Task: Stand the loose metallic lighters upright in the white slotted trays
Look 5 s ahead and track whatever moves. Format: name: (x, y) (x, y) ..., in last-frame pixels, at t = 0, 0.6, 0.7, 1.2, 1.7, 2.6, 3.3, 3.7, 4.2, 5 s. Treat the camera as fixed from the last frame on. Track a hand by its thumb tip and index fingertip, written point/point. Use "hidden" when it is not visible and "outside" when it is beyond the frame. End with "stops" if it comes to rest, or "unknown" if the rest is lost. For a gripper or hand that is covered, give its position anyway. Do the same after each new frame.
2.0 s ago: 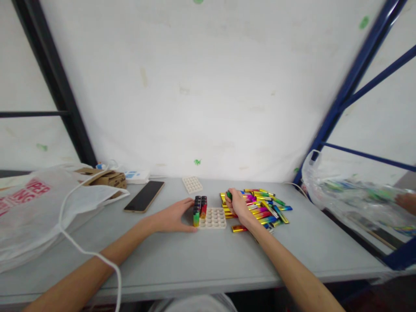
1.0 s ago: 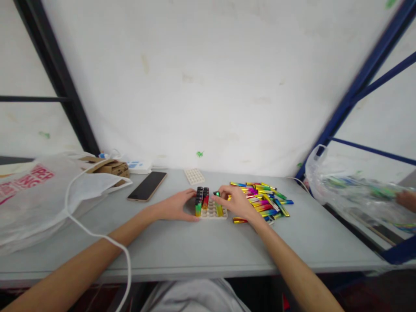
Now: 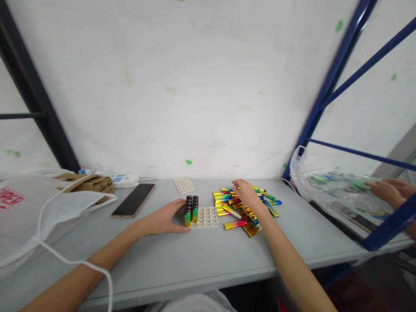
blue and gold lighter: hidden (232, 184) (233, 180) (224, 187) (224, 191) (216, 193) (196, 216) stops
right hand: (232, 187)/(230, 184) (229, 186)/(228, 187) (230, 182)/(228, 182) (221, 181)/(219, 189) (221, 185)/(225, 196) (214, 186)/(208, 193) (192, 220)/(196, 216) (199, 211)/(209, 213) (223, 192)/(222, 193) (221, 180)/(225, 189)

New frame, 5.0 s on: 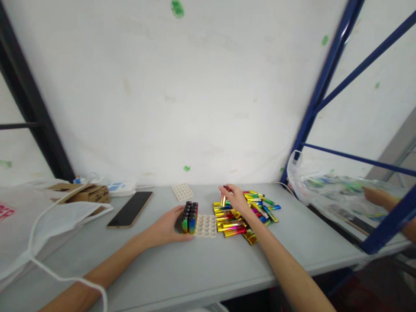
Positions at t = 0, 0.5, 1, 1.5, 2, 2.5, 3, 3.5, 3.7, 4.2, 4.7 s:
red and gold lighter: (224, 196) (221, 192) (218, 198) (211, 199) (203, 210) (201, 212) stops
green and gold lighter: hidden hidden hidden hidden hidden hidden (228, 201) (223, 202) (222, 194) (222, 195) (219, 199)
right hand: (219, 187)/(224, 195) (214, 187)/(219, 198) (210, 195)/(217, 206) (208, 199)/(206, 204) (202, 208)/(206, 213) (200, 216)/(203, 216) (225, 200)/(223, 198) (226, 202)/(225, 201) (223, 193)/(222, 189) (218, 188)/(216, 192) (214, 196)/(219, 204)

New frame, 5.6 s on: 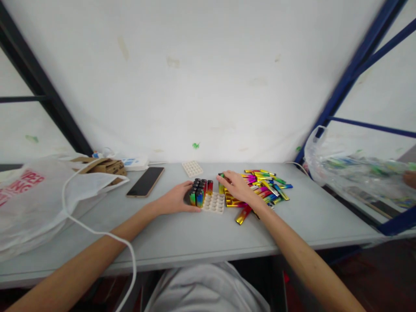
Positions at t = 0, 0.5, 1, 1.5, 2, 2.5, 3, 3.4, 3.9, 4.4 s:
green and gold lighter: (221, 184) (211, 191) (209, 190) (209, 190) (209, 190) (209, 190) (209, 190) (209, 190) (209, 190) hidden
blue and gold lighter: hidden hidden (232, 185) (230, 171) (230, 169) (227, 176) (226, 174) (219, 191) (211, 195) (208, 194)
right hand: (217, 178)/(224, 186) (209, 191)/(216, 193) (233, 184)/(232, 183) (231, 172)/(230, 171) (224, 167)/(224, 175) (220, 174)/(226, 183) (219, 172)/(222, 180) (213, 184)/(223, 192) (209, 195)/(212, 196) (210, 194)/(220, 196)

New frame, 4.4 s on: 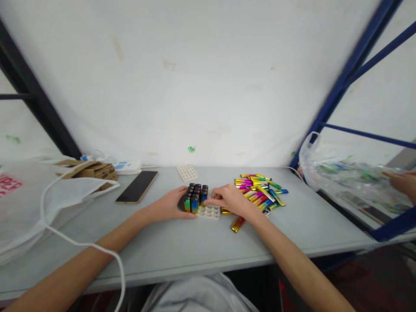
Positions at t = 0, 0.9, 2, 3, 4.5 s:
magenta and gold lighter: hidden (234, 184) (230, 178) (220, 189) (203, 202)
right hand: (205, 200)/(215, 202) (235, 187)/(236, 186) (221, 174)/(228, 186) (215, 184)/(219, 190) (235, 200)/(235, 200)

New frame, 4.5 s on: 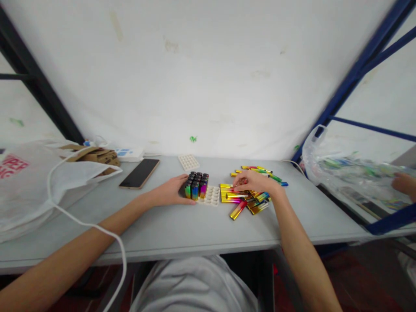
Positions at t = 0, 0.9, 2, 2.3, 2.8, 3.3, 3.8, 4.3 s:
red and gold lighter: (235, 188) (225, 168) (231, 169) (231, 170) (218, 184) (205, 195) stops
right hand: (234, 190)/(234, 190) (227, 159)/(228, 163) (222, 166)/(231, 177) (223, 170)/(230, 178) (212, 180)/(220, 186) (203, 195)/(211, 199) (221, 187)/(223, 189) (234, 188)/(232, 185)

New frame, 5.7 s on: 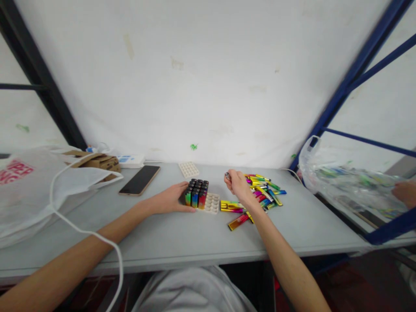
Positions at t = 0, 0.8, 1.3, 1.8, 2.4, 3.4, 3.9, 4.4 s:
gold metallic lighter: (228, 177) (223, 177) (212, 189) (212, 191) stops
right hand: (226, 169)/(230, 183) (222, 170)/(217, 178) (210, 184)/(212, 181) (211, 191)/(212, 188) (210, 187)/(211, 188) stops

